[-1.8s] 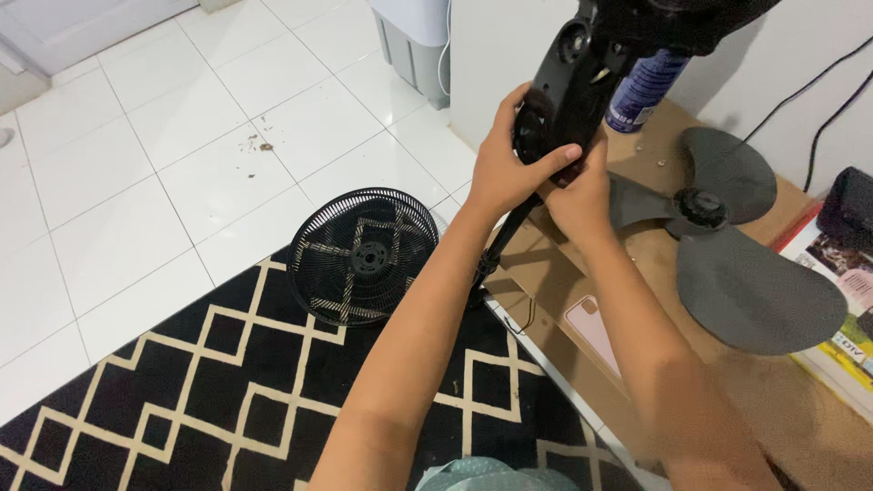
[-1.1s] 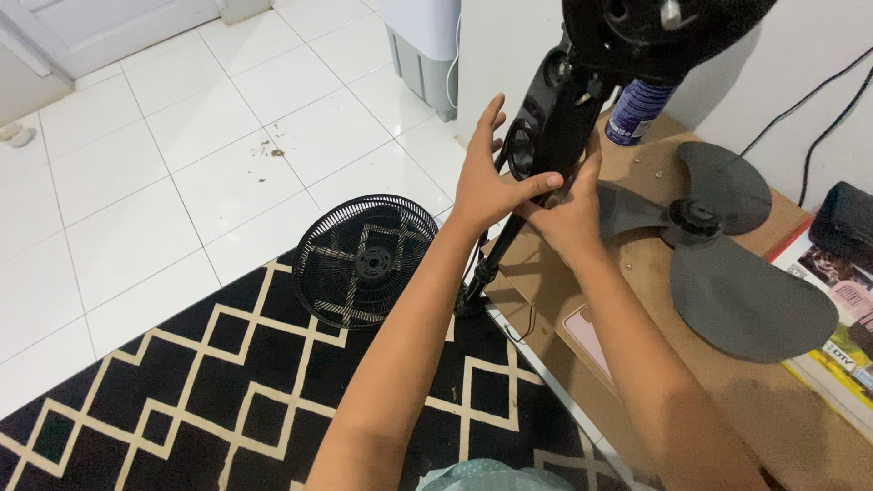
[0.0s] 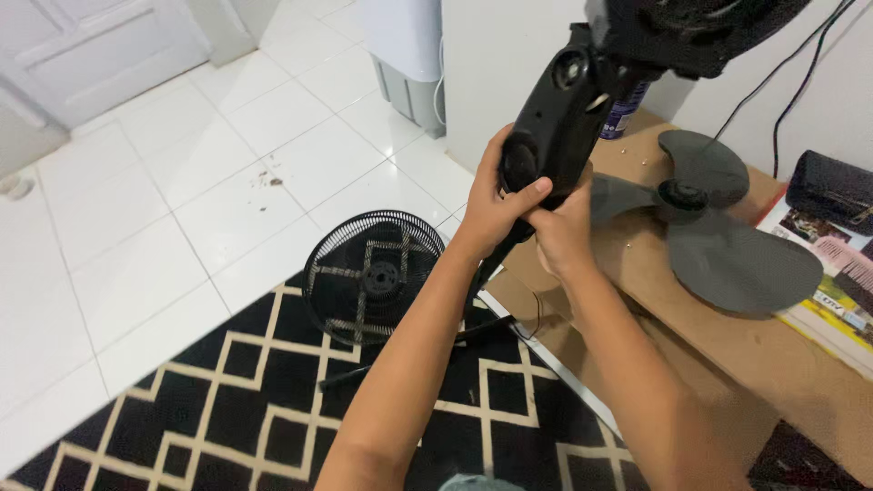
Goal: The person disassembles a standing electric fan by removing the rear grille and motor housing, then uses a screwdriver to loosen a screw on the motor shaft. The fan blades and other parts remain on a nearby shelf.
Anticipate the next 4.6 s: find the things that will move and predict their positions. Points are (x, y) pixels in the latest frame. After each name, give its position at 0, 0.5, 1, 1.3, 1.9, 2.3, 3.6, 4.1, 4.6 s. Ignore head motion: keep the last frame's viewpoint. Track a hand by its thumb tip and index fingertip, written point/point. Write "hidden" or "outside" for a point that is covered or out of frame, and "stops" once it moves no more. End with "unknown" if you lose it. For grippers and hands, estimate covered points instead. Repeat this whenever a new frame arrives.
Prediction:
black standing fan body with motor: (557, 130) (580, 167) (637, 247) (769, 352) outside outside outside outside outside
left hand: (549, 182)/(521, 124) (596, 275)/(552, 194) (615, 389)/(589, 278) outside/(716, 360) outside outside unknown
right hand: (513, 198)/(555, 150) (535, 282)/(601, 214) (559, 382)/(663, 324) (659, 479)/(822, 456) outside outside outside outside outside

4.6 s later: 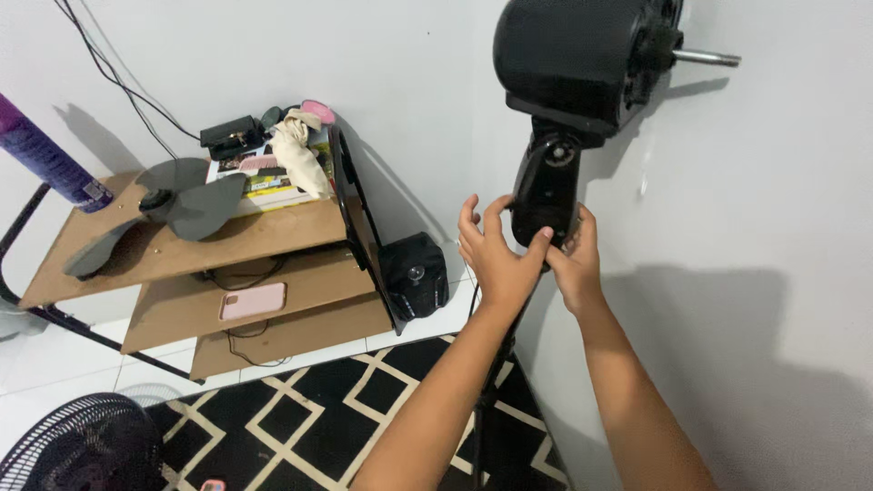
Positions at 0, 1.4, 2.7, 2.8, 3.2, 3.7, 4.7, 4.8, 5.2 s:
black standing fan body with motor: (546, 198) (491, 360) stops
left hand: (548, 234)/(508, 199) outside/(487, 469) outside/(430, 485) outside outside outside outside outside outside
right hand: (541, 236)/(566, 200) (565, 452)/(567, 452) (542, 470)/(547, 466) (519, 466)/(524, 459) outside outside outside outside outside

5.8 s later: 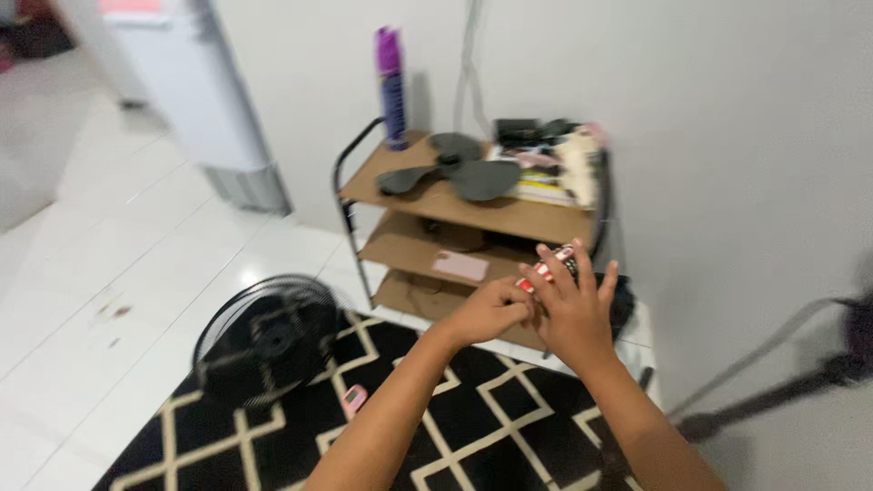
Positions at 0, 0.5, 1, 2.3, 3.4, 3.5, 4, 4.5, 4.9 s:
black standing fan body with motor: (832, 368) (832, 368) (832, 368) (856, 259) (726, 255) (721, 256) (727, 257) (735, 262) (740, 263)
stars-and-stripes screwdriver: (540, 274) (777, 299) outside outside outside outside outside outside outside
small silver screw: hidden hidden (784, 187) outside outside outside outside outside outside
left hand: (525, 313)/(523, 323) (638, 193)/(652, 197) (773, 179)/(801, 176) outside/(786, 168) (741, 233)/(674, 154) (737, 234)/(668, 156) (749, 238)/(676, 161) (756, 241)/(685, 163) (761, 240)/(690, 160)
right hand: (535, 302)/(526, 268) (698, 321)/(719, 295) (793, 326)/(820, 293) outside outside outside outside outside outside

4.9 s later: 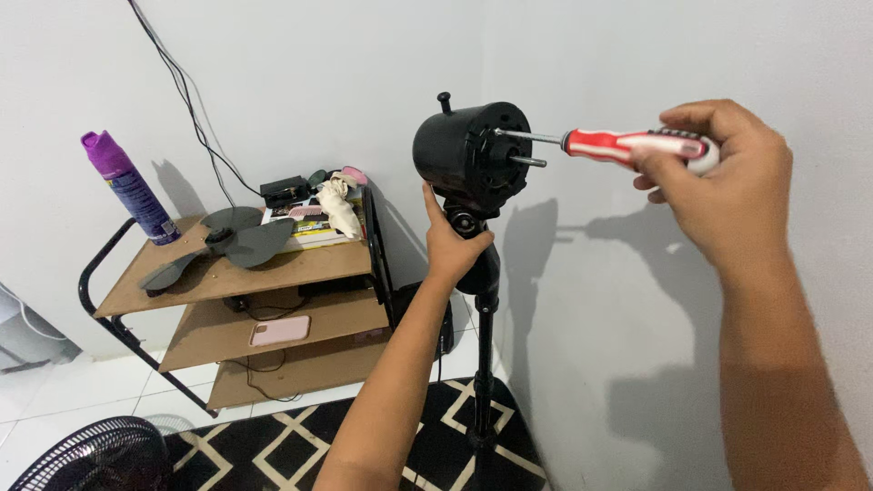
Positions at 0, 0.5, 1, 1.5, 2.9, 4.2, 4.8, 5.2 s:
stars-and-stripes screwdriver: (600, 145) (610, 139) (607, 141) (605, 138) (615, 121) (587, 131) (587, 128) (580, 132)
small silver screw: (499, 132) (502, 129) (500, 123) (501, 122) (509, 122) (484, 120) stops
left hand: (487, 235)/(418, 184) (496, 204)/(430, 180) (493, 199)/(428, 179) (495, 198)/(427, 178) (515, 208)/(429, 181) (491, 224)/(411, 179) stops
right hand: (647, 150)/(664, 128) (673, 154)/(690, 130) (665, 155)/(695, 132) (664, 154)/(700, 129) (677, 119)/(710, 102) (645, 134)/(665, 117) (645, 132)/(669, 125) (638, 160)/(663, 114)

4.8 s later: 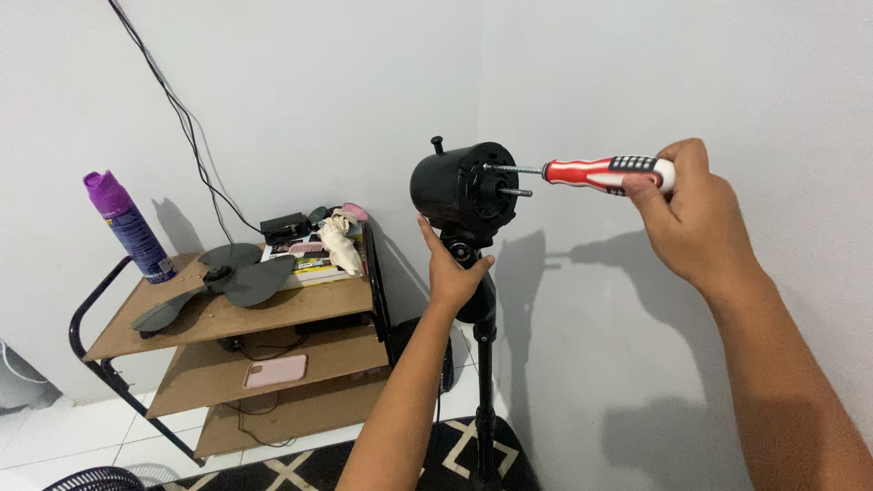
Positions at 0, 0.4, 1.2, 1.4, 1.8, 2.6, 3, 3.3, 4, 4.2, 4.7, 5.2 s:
right hand: (633, 178)/(654, 172) (629, 203)/(649, 163) (627, 184)/(646, 182) (629, 183)/(647, 192) (622, 191)/(643, 186) (633, 201)/(648, 177) (628, 199)/(645, 167) (635, 190)/(650, 183) (623, 202)/(651, 161) (625, 196)/(654, 179) (638, 208)/(655, 175) (628, 183)/(650, 173)

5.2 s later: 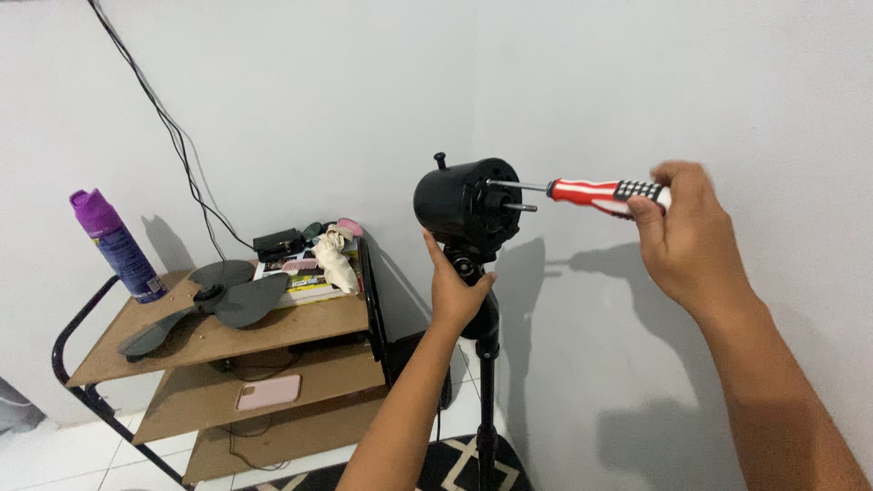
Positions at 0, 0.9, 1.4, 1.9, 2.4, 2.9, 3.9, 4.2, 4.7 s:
black standing fan body with motor: (476, 304) (458, 308) (442, 309) (439, 312) (439, 313) (440, 313) (435, 313) (445, 313) (459, 308)
stars-and-stripes screwdriver: (581, 192) (545, 199) (514, 200) (506, 193) (504, 195) (508, 188) (499, 192) (510, 186) (538, 177)
small silver screw: (490, 181) (459, 185) (429, 187) (424, 189) (423, 191) (422, 192) (416, 190) (429, 190) (454, 184)
left hand: (490, 276)/(418, 232) (468, 277)/(397, 235) (448, 279)/(374, 239) (447, 280)/(372, 242) (446, 282)/(372, 244) (445, 283)/(370, 245) (442, 283)/(367, 247) (452, 283)/(377, 245) (468, 278)/(395, 237)
right hand: (633, 200)/(654, 189) (584, 224)/(602, 193) (548, 198)/(561, 182) (540, 209)/(554, 184) (541, 220)/(546, 186) (543, 181)/(549, 168) (537, 202)/(558, 171) (541, 204)/(566, 170) (571, 168)/(581, 164)

